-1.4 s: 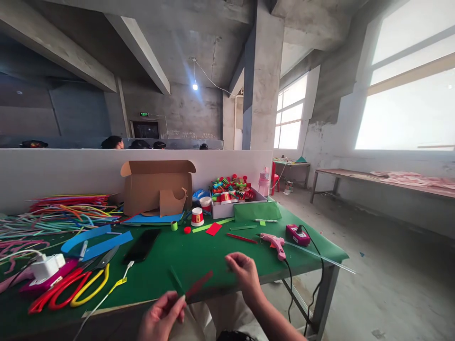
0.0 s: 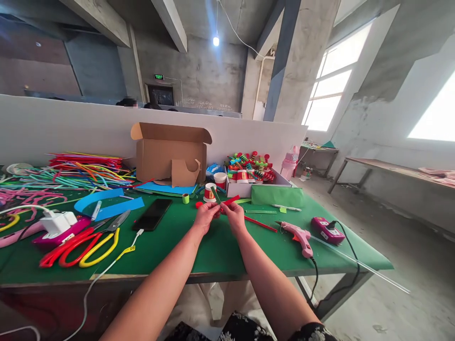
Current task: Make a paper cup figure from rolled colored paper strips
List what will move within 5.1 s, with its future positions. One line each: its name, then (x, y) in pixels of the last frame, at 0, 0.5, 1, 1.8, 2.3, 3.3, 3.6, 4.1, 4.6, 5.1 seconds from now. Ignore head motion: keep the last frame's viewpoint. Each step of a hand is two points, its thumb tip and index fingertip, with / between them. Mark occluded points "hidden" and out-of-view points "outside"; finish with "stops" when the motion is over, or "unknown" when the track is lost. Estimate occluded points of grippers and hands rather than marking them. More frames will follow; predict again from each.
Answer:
right hand: (221, 201)/(221, 206) (238, 195)/(236, 200) (220, 202)/(222, 206) (225, 200)/(227, 206) (221, 203)/(224, 207) stops

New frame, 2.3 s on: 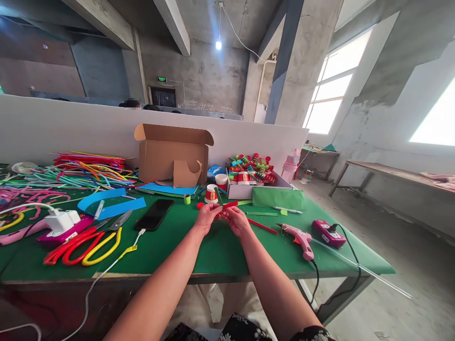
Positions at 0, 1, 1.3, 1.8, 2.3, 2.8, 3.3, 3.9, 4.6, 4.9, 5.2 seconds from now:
left hand: (226, 206)/(221, 208) (226, 208)/(222, 209) (226, 208)/(224, 207) (224, 206)/(221, 206) (226, 206)/(221, 208) (226, 206)/(221, 207) (214, 200)/(211, 201) (221, 204)/(218, 206) (225, 204)/(221, 205) stops

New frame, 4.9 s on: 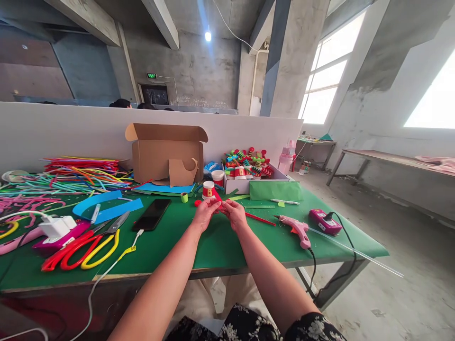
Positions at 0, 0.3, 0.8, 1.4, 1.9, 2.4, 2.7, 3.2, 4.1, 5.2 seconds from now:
left hand: (222, 201)/(219, 201) (223, 203)/(219, 203) (221, 205)/(216, 205) (222, 204)/(219, 204) (223, 205)/(218, 206) (221, 201)/(220, 202) (222, 202)/(218, 203) (204, 192)/(203, 197) (222, 201)/(219, 202) (222, 202)/(220, 203)
right hand: (220, 200)/(224, 204) (218, 202)/(222, 205) (235, 192)/(235, 197) (222, 195)/(220, 204) (229, 194)/(230, 199) (217, 201)/(220, 205) (216, 203)/(221, 206) (220, 203)/(226, 206) (222, 199)/(226, 204) (218, 201)/(221, 202)

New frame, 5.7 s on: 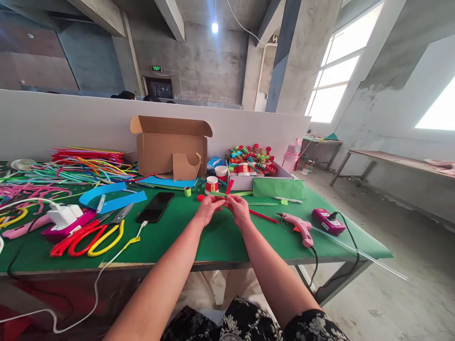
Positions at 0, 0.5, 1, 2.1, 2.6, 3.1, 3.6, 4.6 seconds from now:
left hand: (226, 199)/(224, 197) (224, 197)/(222, 198) (224, 199)/(219, 199) (224, 197)/(219, 200) (214, 189)/(210, 194) (225, 196)/(222, 198) stops
right hand: (225, 194)/(226, 197) (221, 198)/(224, 199) (219, 199)/(224, 202) (218, 200)/(223, 202) (217, 203)/(222, 204) (222, 197)/(226, 200) stops

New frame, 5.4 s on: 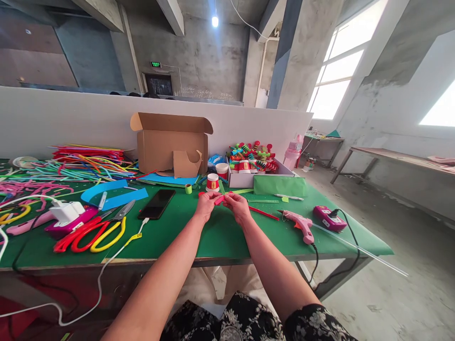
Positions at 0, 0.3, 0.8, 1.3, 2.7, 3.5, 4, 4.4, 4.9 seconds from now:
right hand: (223, 195)/(226, 196) (228, 190)/(230, 194) (225, 191)/(226, 196) (222, 196)/(227, 198) (223, 195)/(227, 198) (227, 191)/(230, 193) (224, 195)/(226, 195) (223, 194)/(227, 195) (223, 196)/(224, 186)

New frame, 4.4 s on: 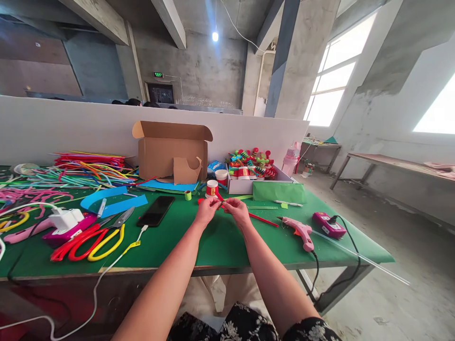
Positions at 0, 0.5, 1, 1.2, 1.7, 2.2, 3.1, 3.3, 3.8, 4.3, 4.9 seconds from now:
right hand: (222, 201)/(226, 202) (222, 203)/(223, 193) (222, 202)/(221, 199) (222, 203)/(223, 201) (227, 198)/(232, 199) (222, 202)/(226, 202) (219, 204)/(223, 205) (220, 204)/(223, 205) (224, 202)/(226, 204) (222, 206)/(222, 201) (223, 205)/(224, 201)

